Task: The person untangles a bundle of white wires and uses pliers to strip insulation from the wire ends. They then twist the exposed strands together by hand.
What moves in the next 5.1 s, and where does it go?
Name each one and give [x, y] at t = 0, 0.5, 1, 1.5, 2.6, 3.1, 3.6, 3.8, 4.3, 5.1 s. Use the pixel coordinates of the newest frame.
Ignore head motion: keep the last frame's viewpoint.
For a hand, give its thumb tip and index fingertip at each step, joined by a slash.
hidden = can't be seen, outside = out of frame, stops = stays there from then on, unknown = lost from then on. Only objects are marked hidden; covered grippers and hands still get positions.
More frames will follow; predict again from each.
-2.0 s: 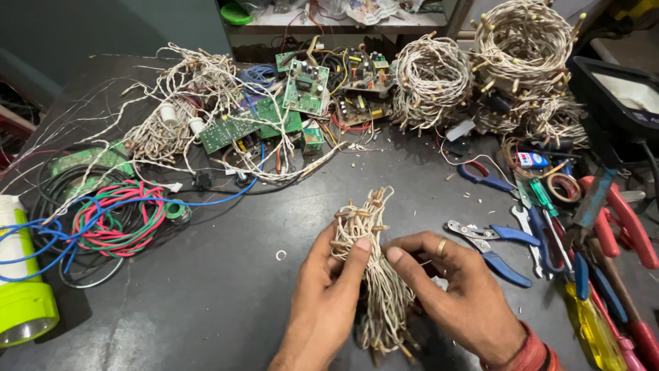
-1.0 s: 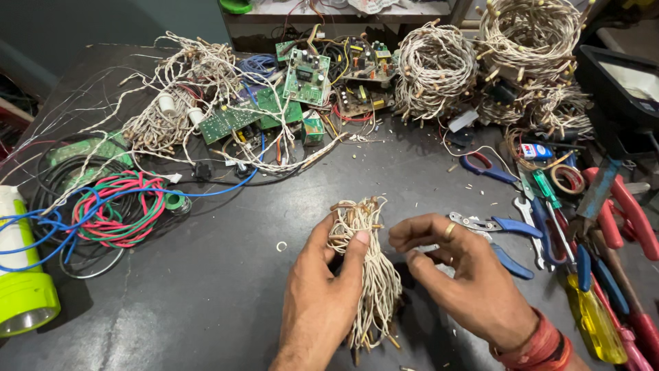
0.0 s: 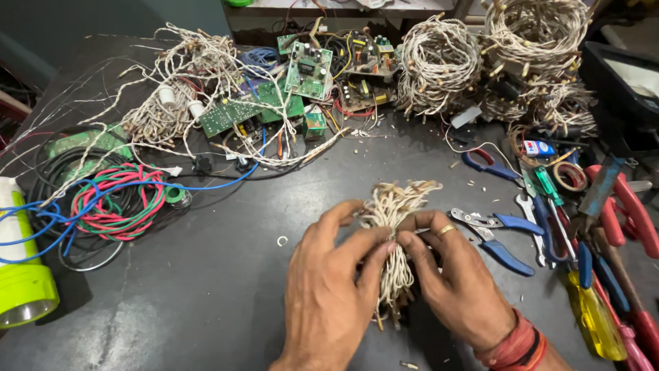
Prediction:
bundle of white string-light wires: [393, 250] [389, 245] [441, 239] [439, 232] [436, 226] [442, 213] [446, 210] [443, 209] [448, 216] [418, 235]
left hand: [388, 248]/[380, 228] [356, 233]/[350, 232] [267, 207]/[271, 204] [248, 200]/[257, 198] [360, 247]/[325, 180] [318, 212]/[284, 175] [273, 200]/[233, 170] [267, 199]/[230, 176] [264, 196]/[222, 174] [284, 194]/[280, 182]
right hand: [404, 240]/[402, 230] [415, 225]/[421, 213] [464, 227]/[454, 204] [444, 226]/[443, 185] [428, 237]/[430, 198] [402, 244]/[400, 227] [402, 248]/[404, 232] [394, 245]/[404, 228] [389, 282]/[383, 261] [359, 292]/[348, 261]

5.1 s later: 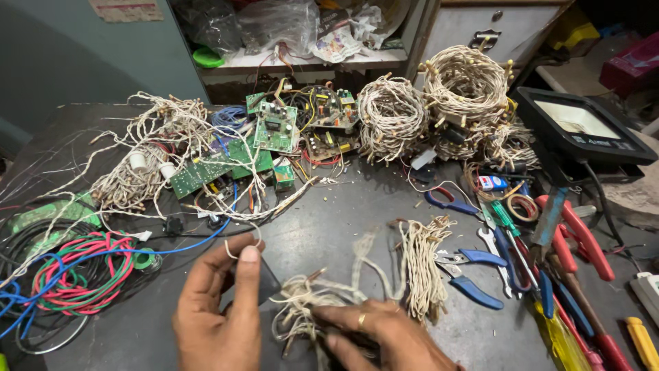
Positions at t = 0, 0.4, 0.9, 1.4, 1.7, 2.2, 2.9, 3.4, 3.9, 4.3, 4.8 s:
bundle of white string-light wires: [386, 283] [362, 302] [371, 297] [367, 292] [366, 268] [350, 286] [337, 288] [321, 289] [316, 276] [319, 290] [332, 279]
left hand: [253, 256]/[249, 243] [142, 263]/[155, 252] [175, 271]/[149, 254] [399, 357]/[357, 278] [231, 316]/[220, 296] [317, 317]/[304, 268] [325, 307]/[305, 268] [246, 291]/[234, 242] [259, 295]/[244, 253] [273, 301]/[236, 232] [276, 294]/[271, 263]
right hand: [335, 347]/[322, 315] [382, 295]/[389, 260] [408, 279]/[452, 244] [386, 294]/[410, 250] [401, 261]/[423, 243] [390, 288]/[400, 269] [398, 262]/[387, 260] [429, 259]/[436, 275] [437, 250]/[437, 231] [439, 236]/[426, 244] [432, 237]/[433, 228]

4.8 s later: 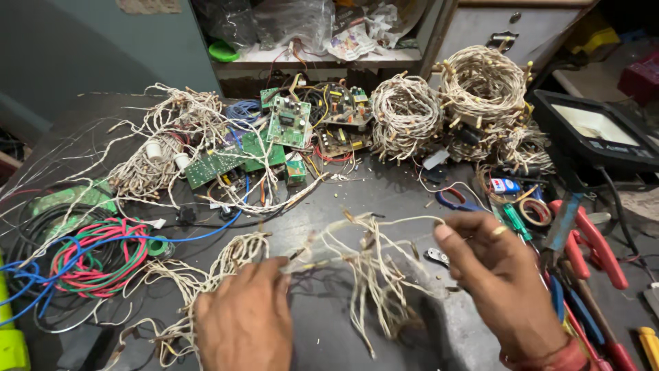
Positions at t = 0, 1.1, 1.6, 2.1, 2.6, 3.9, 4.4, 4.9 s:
bundle of white string-light wires: [340, 273] [305, 262] [328, 259] [328, 264] [316, 280] [319, 276] [313, 270] [311, 273]
left hand: [284, 286]/[280, 255] [221, 254]/[210, 222] [284, 284]/[273, 250] [244, 279]/[220, 217] [374, 298]/[366, 277] [295, 318]/[269, 260] [245, 302]/[208, 235] [332, 320]/[329, 294]
right hand: [442, 235]/[442, 227] [500, 226]/[472, 232] [585, 216]/[557, 204] [514, 220]/[491, 224] [455, 244]/[432, 254] [602, 209]/[572, 202] [588, 205]/[551, 194] [578, 200]/[550, 198]

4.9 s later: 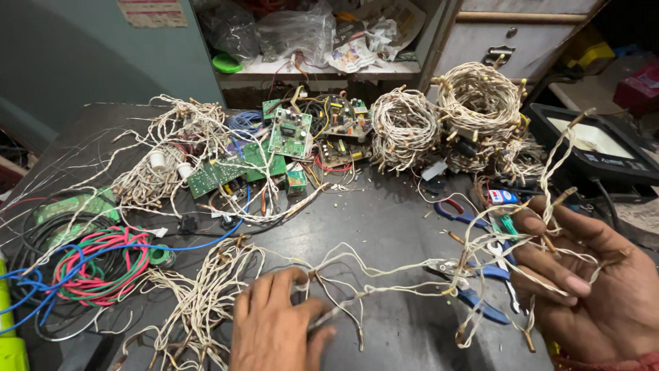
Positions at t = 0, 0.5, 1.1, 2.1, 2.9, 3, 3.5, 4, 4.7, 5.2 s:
bundle of white string-light wires: [309, 283] [315, 276] [305, 280] [275, 280] [321, 258] [318, 258] [381, 285] [427, 259] [415, 268] [407, 265]
left hand: [329, 331]/[326, 305] [309, 273]/[311, 261] [287, 303]/[282, 260] [219, 297]/[200, 276] [301, 260]/[295, 230] [307, 263]/[301, 233] [371, 307]/[365, 254] [224, 303]/[196, 262] [173, 339]/[182, 303] [321, 326]/[297, 290]
right hand: [569, 214]/[542, 212] [476, 226]/[487, 207] [572, 195]/[563, 227] [355, 363]/[340, 338] [339, 360]/[314, 335] [340, 368]/[316, 342] [403, 282]/[383, 273] [455, 244]/[462, 240] [366, 325]/[328, 275] [365, 301]/[370, 286]

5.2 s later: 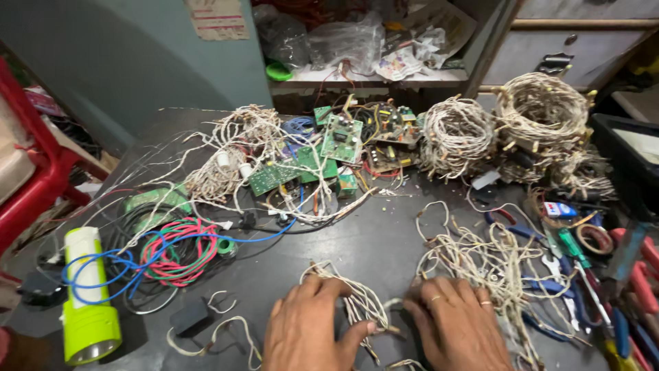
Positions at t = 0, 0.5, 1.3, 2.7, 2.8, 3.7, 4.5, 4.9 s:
bundle of white string-light wires: [458, 276] [448, 262] [474, 270] [468, 275] [471, 269] [441, 282] [450, 273] [466, 274]
left hand: [371, 328]/[347, 291] [347, 266]/[351, 251] [397, 302]/[405, 270] [392, 301]/[396, 269] [399, 317]/[411, 284] [346, 255]/[360, 249] [257, 234]/[281, 233] [424, 321]/[436, 337]
right hand: [412, 309]/[417, 294] [467, 277]/[464, 265] [413, 306]/[406, 285] [455, 285]/[445, 261] [428, 304]/[419, 272] [483, 264]/[464, 232] [488, 291]/[499, 285] [434, 315]/[414, 296]

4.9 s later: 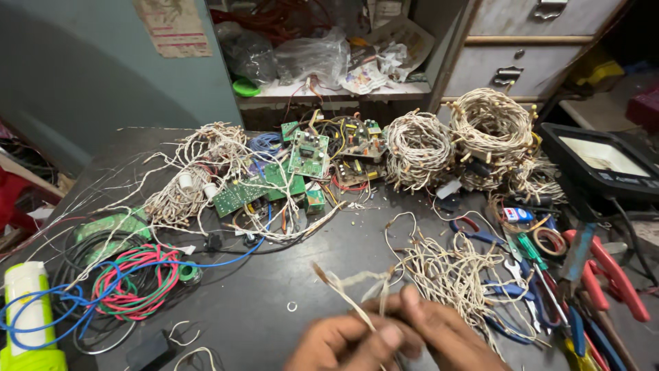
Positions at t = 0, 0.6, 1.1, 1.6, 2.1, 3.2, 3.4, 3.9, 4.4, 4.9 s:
bundle of white string-light wires: [432, 283] [426, 280] [423, 273] [429, 275] [426, 289] [420, 276] [421, 276] [438, 272] [436, 271] [432, 270]
left hand: [393, 335]/[406, 349] [277, 269]/[309, 297] [179, 267]/[215, 278] [187, 265]/[203, 256] [373, 336]/[373, 302] [272, 265]/[291, 271] [276, 267]/[294, 271] [327, 286]/[348, 287] [372, 303]/[370, 287] [376, 299]/[383, 278]
right hand: [404, 327]/[385, 308] [422, 279]/[400, 286] [417, 303]/[404, 295] [501, 245]/[498, 241] [359, 348]/[355, 293] [401, 304]/[395, 295] [391, 315]/[388, 309] [395, 305]/[393, 290] [399, 307]/[392, 284] [400, 310]/[400, 291]

